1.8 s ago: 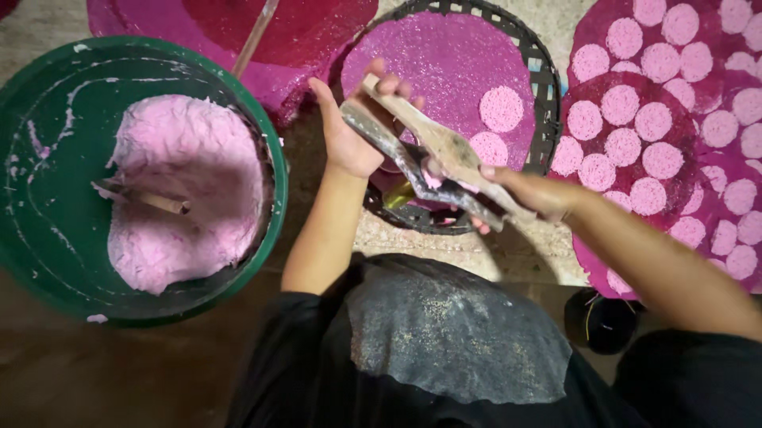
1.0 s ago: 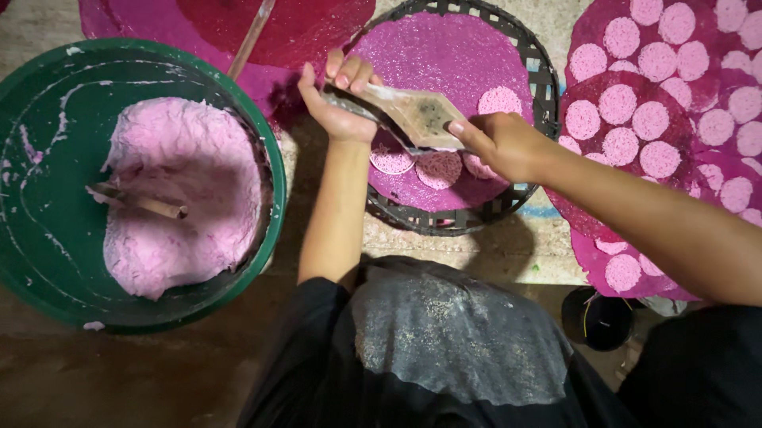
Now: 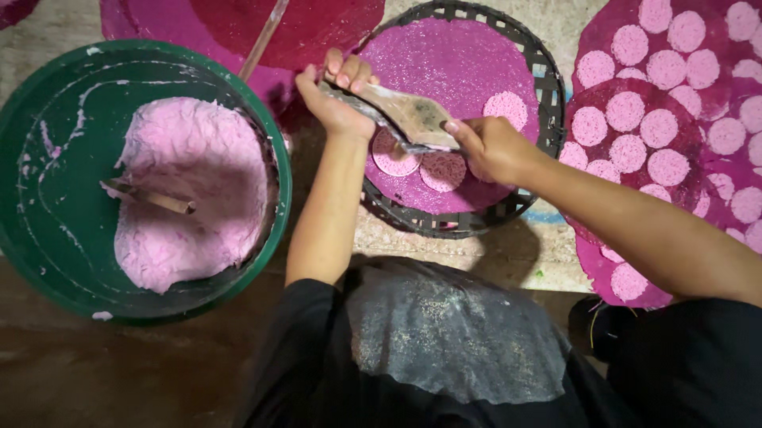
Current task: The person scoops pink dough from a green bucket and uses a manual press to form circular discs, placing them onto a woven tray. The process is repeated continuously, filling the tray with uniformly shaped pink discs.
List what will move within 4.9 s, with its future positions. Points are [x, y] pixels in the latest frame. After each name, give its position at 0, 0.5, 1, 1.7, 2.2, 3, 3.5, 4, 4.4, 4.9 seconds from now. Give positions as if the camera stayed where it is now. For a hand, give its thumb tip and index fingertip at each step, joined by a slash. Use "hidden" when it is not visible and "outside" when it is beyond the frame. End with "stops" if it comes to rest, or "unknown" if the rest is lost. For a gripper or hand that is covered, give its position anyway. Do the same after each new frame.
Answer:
wooden dough press with brass nozzle: [407, 121] [437, 103] [588, 136] [394, 350] [139, 259] [14, 186] [17, 180] [58, 193] [122, 167] [45, 129]
white ring mold: [396, 152] [397, 150] [399, 101] [402, 74] stops
short wooden spatula: [150, 196] [150, 196] [150, 196] [150, 196] [150, 196] [167, 107] [185, 168] [194, 136] [132, 187] [182, 174]
left hand: [307, 57]/[332, 70] [386, 151]/[379, 101] [401, 137]/[394, 54] [391, 324]/[404, 300] [123, 308]/[169, 261] [58, 183]/[19, 168] [57, 180]/[4, 164] [107, 185]/[31, 134] [151, 177]/[121, 142] [97, 158]/[0, 99]
right hand: [448, 124]/[458, 148] [508, 153]/[475, 155] [593, 201]/[545, 188] [471, 347]/[467, 299] [244, 133]/[233, 136] [196, 120]/[206, 114] [207, 181]/[211, 174] [207, 137]/[201, 128] [168, 196]/[110, 189] [219, 195]/[194, 169]

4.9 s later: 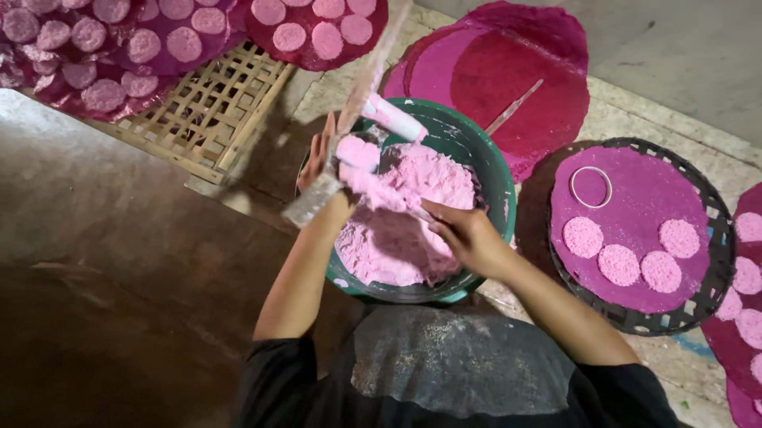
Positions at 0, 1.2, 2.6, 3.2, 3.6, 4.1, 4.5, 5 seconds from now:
wooden dough press with brass nozzle: [351, 145] [363, 181] [369, 163] [627, 330] [664, 305] [745, 303] [760, 301] [709, 285]
white ring mold: [591, 187] [591, 187] [591, 187] [591, 187] [591, 187] [591, 187] [592, 229] [584, 244]
short wooden spatula: [405, 204] [408, 186] [412, 225] stops
black woven tray with magenta liner: [639, 234] [639, 234] [639, 234] [639, 234] [639, 234] [613, 232] [641, 224] [641, 224]
left hand: [363, 174]/[345, 120] [374, 195]/[374, 177] [378, 200]/[384, 195] [594, 328]/[599, 298] [641, 333]/[651, 302] [555, 188]/[551, 178] [565, 260]/[576, 230] [582, 272]/[591, 234]
right hand: [437, 228]/[426, 203] [452, 195]/[448, 182] [448, 183]/[445, 135] [726, 391]/outside [721, 378]/[685, 310] [707, 374]/[696, 320] [714, 366]/[700, 317] [706, 365]/[675, 312]

